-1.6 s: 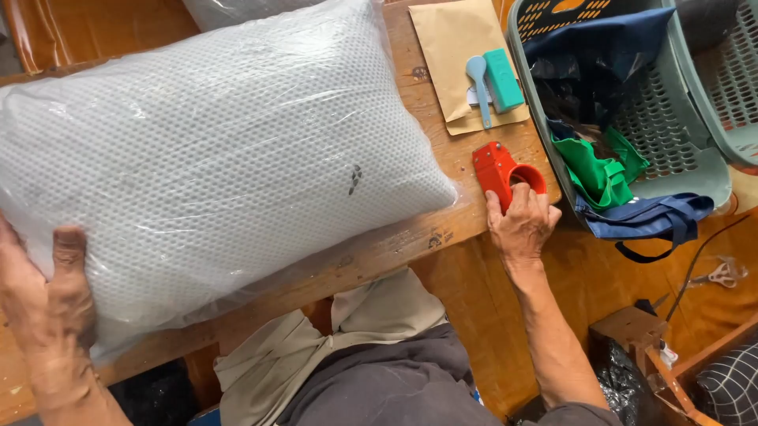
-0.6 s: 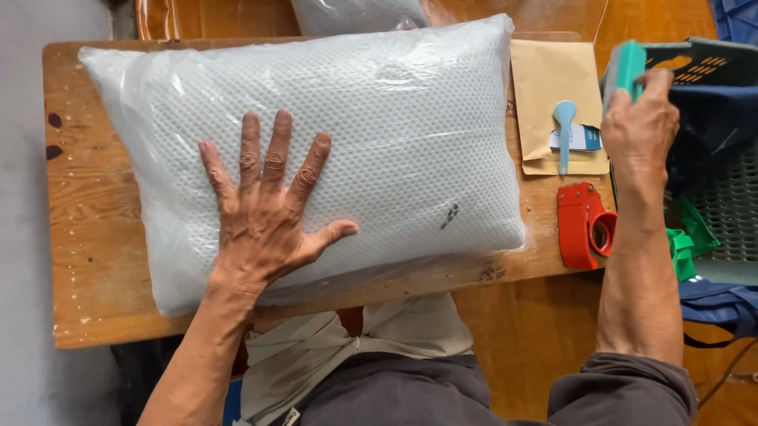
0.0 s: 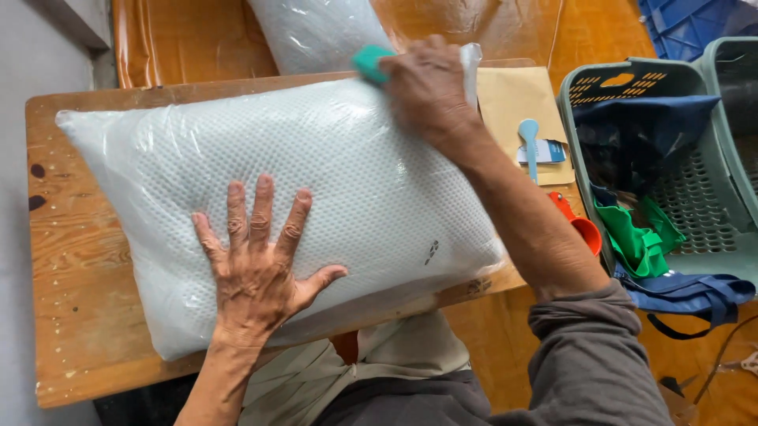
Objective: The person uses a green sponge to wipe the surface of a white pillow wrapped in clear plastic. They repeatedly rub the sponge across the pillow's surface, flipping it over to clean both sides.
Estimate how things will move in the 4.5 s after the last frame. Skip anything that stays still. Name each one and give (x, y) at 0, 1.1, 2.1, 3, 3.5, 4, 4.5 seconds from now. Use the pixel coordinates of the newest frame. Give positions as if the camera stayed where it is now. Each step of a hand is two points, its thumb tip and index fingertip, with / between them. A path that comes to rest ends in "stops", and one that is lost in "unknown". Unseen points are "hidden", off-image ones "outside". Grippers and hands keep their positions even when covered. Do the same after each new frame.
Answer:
white pillow in clear plastic with dark mark: (296, 207) (315, 201) (314, 189) (318, 185) (316, 188) (317, 185) (311, 188)
green sponge brush: (379, 66) (441, 66) (402, 93) (452, 78) (411, 109) (447, 102) (454, 123)
left hand: (348, 270)/(307, 194) (350, 253)/(308, 176) (320, 214)/(262, 115) (323, 209)/(261, 114) (321, 212)/(260, 114) (326, 201)/(260, 108) (330, 201)/(260, 109)
right hand: (392, 74)/(397, 85) (444, 82)/(450, 63) (401, 125)/(414, 92) (442, 94)/(471, 57) (409, 137)/(422, 100) (444, 117)/(457, 98) (452, 140)/(465, 153)

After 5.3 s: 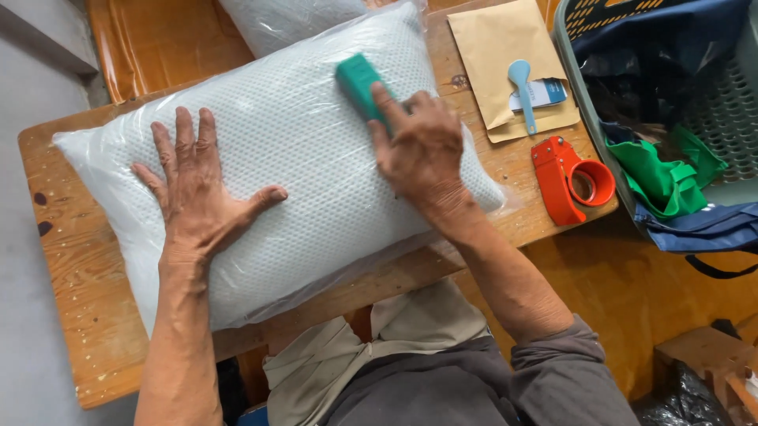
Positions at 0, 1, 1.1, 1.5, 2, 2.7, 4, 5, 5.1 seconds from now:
green sponge brush: (364, 89) (318, 144) (268, 190) (446, 102) (409, 126) (435, 114) (462, 127) (450, 157) (470, 151)
left hand: (283, 193)/(201, 109) (235, 189)/(200, 110) (232, 193)/(198, 111) (284, 194)/(201, 110) (253, 199)/(195, 111) (290, 207)/(200, 110) (306, 281)/(247, 166) stops
right hand: (371, 123)/(378, 79) (327, 184)/(332, 141) (292, 208)/(265, 185) (445, 117)/(459, 92) (407, 160)/(432, 116) (434, 137)/(449, 99) (461, 145)/(475, 112) (445, 179)/(462, 146) (468, 167)/(485, 136)

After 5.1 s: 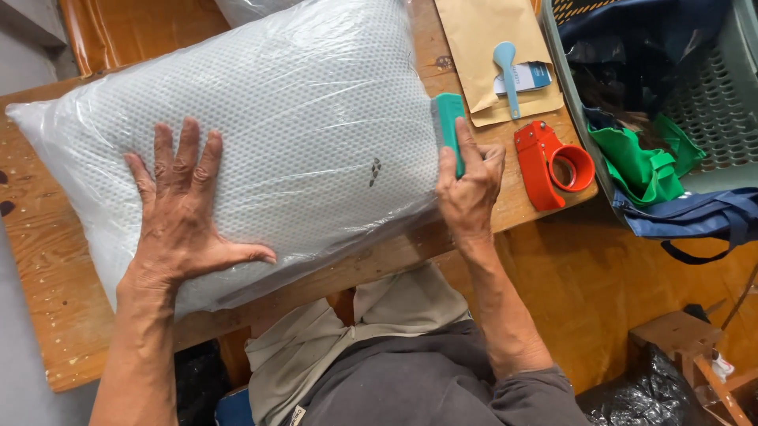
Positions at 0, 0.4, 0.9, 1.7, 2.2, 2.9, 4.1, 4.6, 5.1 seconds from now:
green sponge brush: (450, 133) (492, 129) (352, 193) (454, 88) (508, 211) (425, 193) (469, 197) (337, 244) (483, 188)
left hand: (276, 265)/(214, 137) (275, 271)/(213, 139) (271, 269)/(214, 137) (275, 277)/(215, 143) (270, 268)/(200, 140) (272, 272)/(237, 167) (280, 278)/(242, 171) (271, 277)/(240, 171) (269, 289)/(225, 165)
right hand: (448, 149)/(465, 117) (485, 153)/(517, 125) (353, 211)/(381, 179) (457, 96)/(464, 64) (517, 220)/(518, 193) (413, 208)/(443, 181) (461, 207)/(481, 189) (343, 248)/(357, 232) (462, 205)/(523, 178)

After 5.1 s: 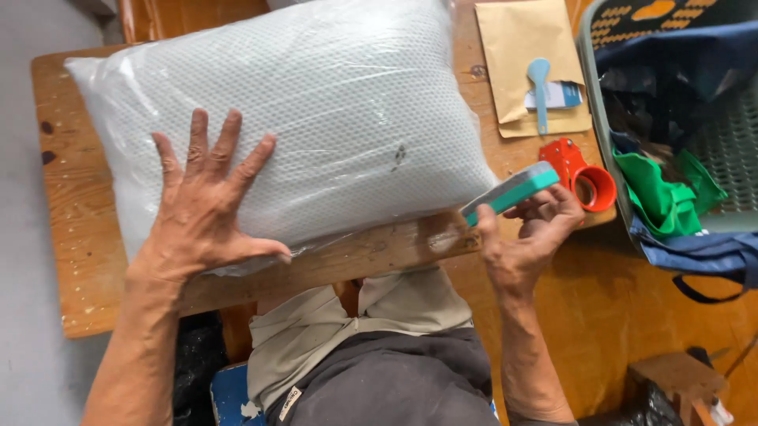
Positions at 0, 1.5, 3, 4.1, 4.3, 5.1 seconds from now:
white pillow in clear plastic with dark mark: (290, 130) (277, 136) (280, 136) (286, 143) stops
green sponge brush: (509, 193) (334, 159) (306, 191) (127, 287) (127, 296) (131, 259)
left hand: (292, 262)/(270, 138) (348, 187)/(318, 140) (325, 211)/(299, 180) (158, 281)/(90, 293) (165, 292)/(93, 314) (161, 259)/(93, 259)
right hand: (487, 206)/(550, 188) (375, 80)/(368, 57) (388, 89)/(376, 66) stops

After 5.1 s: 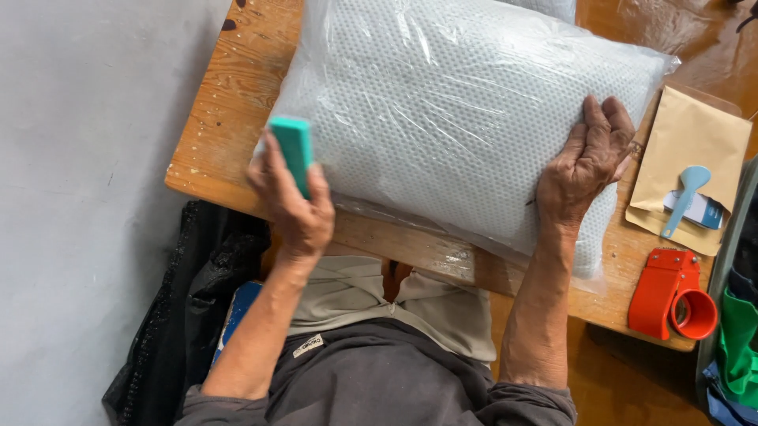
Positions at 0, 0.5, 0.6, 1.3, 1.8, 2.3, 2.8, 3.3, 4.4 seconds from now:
white pillow in clear plastic with dark mark: (456, 124) (457, 119) (458, 113) (470, 119) (465, 122) (467, 117) (468, 119) (460, 117) (500, 107)
green sponge brush: (293, 154) (278, 116) (334, 134) outside (542, 1) outside outside (599, 28) (354, 223)
left hand: (313, 167)/(268, 137) (296, 131)/(250, 91) (346, 150)/(319, 103) outside (549, 36)/outside outside outside (603, 34)/(596, 21) (360, 249)/(339, 199)
right hand: (587, 125)/(590, 97) (583, 127)/(587, 99) (583, 128)/(589, 99) (581, 133)/(590, 103) (581, 137)/(589, 107) (577, 137)/(587, 109) (579, 138)/(590, 109) (581, 137)/(591, 107) (475, 139)/(516, 73)

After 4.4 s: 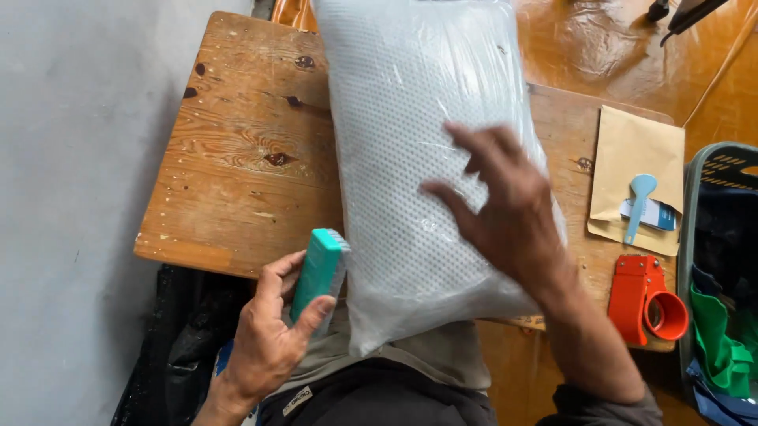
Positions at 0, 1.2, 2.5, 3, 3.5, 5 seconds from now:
white pillow in clear plastic with dark mark: (438, 160) (384, 159) (375, 171) (367, 174) (371, 175) (401, 175)
green sponge brush: (320, 278) (559, 142) (536, 98) (537, 92) (571, 106) (548, 242)
left hand: (327, 304)/(304, 255) (320, 189)/(291, 205) (519, 224)/(544, 185) (513, 237)/(538, 200) (517, 241)/(542, 204) (523, 233)/(539, 181)
right hand: (422, 189)/(446, 130) (555, 146)/(564, 134) (536, 113)/(546, 83) (540, 97)/(543, 82) (573, 117)/(580, 101) (552, 260)/(551, 229)

